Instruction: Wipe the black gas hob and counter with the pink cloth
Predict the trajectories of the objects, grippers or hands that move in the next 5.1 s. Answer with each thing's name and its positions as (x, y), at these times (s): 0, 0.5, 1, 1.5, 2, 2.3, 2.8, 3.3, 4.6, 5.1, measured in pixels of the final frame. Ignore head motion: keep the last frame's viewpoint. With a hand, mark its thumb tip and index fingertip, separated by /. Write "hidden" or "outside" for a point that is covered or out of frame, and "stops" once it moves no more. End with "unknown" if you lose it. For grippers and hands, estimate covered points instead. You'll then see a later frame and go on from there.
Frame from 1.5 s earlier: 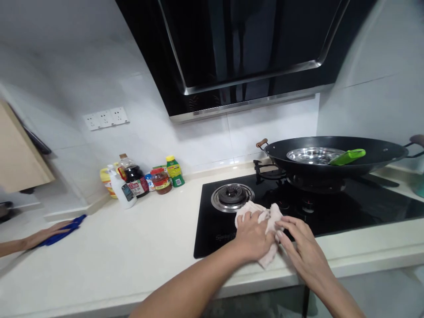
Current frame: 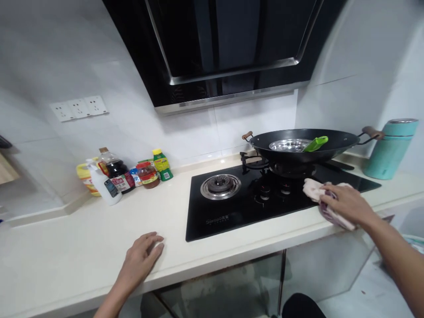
pink cloth: (262, 202) (294, 186) (278, 183) (262, 180) (226, 202) (235, 203) (261, 210) (292, 218) hidden (259, 250)

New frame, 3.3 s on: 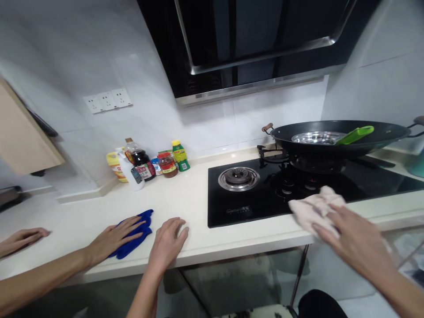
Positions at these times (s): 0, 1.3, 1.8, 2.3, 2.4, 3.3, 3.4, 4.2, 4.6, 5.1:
pink cloth: (319, 213) hidden (280, 241) (197, 259) (196, 259) (160, 272) (148, 275) (156, 244) (197, 223) (200, 195)
left hand: (185, 228)/(185, 225) (184, 229)/(185, 227) (185, 228)/(185, 224) (209, 288)/(191, 244) (209, 290)/(190, 245) (153, 280)/(152, 250) (138, 281)/(142, 251) (157, 251)/(164, 231) (204, 223)/(204, 203) (214, 182)/(207, 176)

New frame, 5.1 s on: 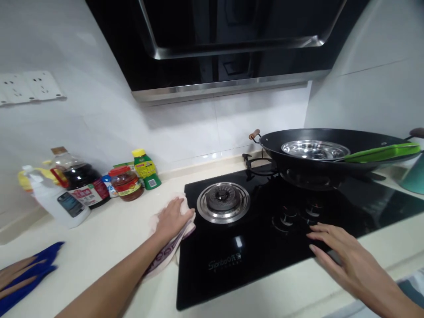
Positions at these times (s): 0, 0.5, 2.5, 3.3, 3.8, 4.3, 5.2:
pink cloth: (171, 231) (182, 197) (214, 179) (199, 228) (183, 262) (181, 200) (92, 258)
left hand: (191, 209)/(182, 200) (194, 183)/(183, 184) (223, 176)/(219, 173) (205, 225)/(204, 209) (198, 257)/(194, 235) (189, 189)/(184, 184) (107, 239)/(98, 234)
right hand: (311, 251)/(307, 238) (311, 246)/(306, 237) (320, 241)/(313, 240) (318, 245)/(314, 249) (313, 250)/(310, 243) (317, 247)/(313, 242) (311, 248)/(306, 234)

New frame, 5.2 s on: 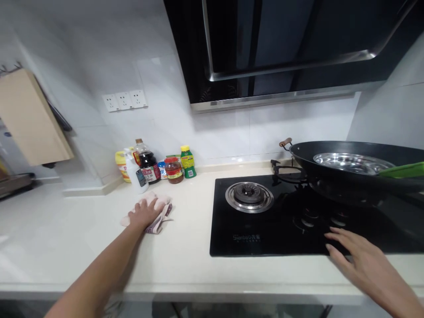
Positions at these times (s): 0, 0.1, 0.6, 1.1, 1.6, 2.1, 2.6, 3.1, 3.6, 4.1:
pink cloth: (154, 213) (158, 214) (194, 240) (138, 271) (230, 277) (267, 293) (196, 277) (306, 284) (343, 269) (225, 257)
left hand: (163, 202)/(157, 199) (168, 203)/(162, 200) (206, 237)/(206, 223) (147, 266)/(148, 247) (258, 313)/(251, 271) (246, 305)/(253, 278) (181, 241)/(181, 234) (184, 244)/(184, 237) (191, 249)/(190, 240) (189, 250)/(189, 241)
right hand: (328, 248)/(326, 237) (328, 248)/(325, 236) (329, 247)/(325, 235) (328, 247)/(324, 235) (328, 245)/(324, 234) outside/(261, 274) (193, 311)/(186, 272) (319, 293)/(316, 262) (335, 261)/(335, 243) (214, 242)/(215, 222)

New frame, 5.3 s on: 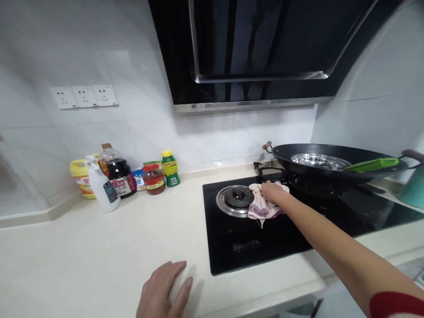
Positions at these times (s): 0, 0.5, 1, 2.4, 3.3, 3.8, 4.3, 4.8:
pink cloth: (264, 201) (246, 187) (226, 190) (256, 234) (312, 249) (222, 297) (350, 257) (408, 230)
right hand: (260, 195)/(262, 189) (239, 187)/(240, 182) (213, 198)/(212, 194) (236, 249)/(234, 225) (286, 254)/(286, 231) outside/(201, 293) (335, 257)/(327, 240) outside/(414, 227)

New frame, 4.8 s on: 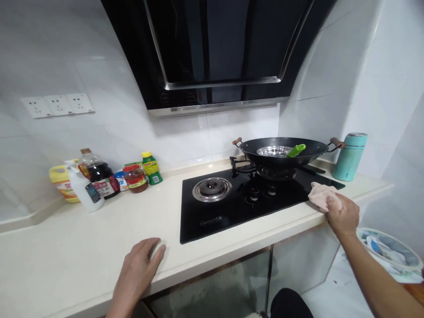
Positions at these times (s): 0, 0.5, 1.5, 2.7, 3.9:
pink cloth: (325, 197) (261, 232) hidden (147, 295) (151, 293)
left hand: (162, 247)/(160, 242) (163, 247)/(161, 243) (162, 250)/(162, 246) outside/(158, 277) (164, 308)/(154, 273)
right hand: (330, 198)/(331, 195) (256, 252)/(268, 230) unknown

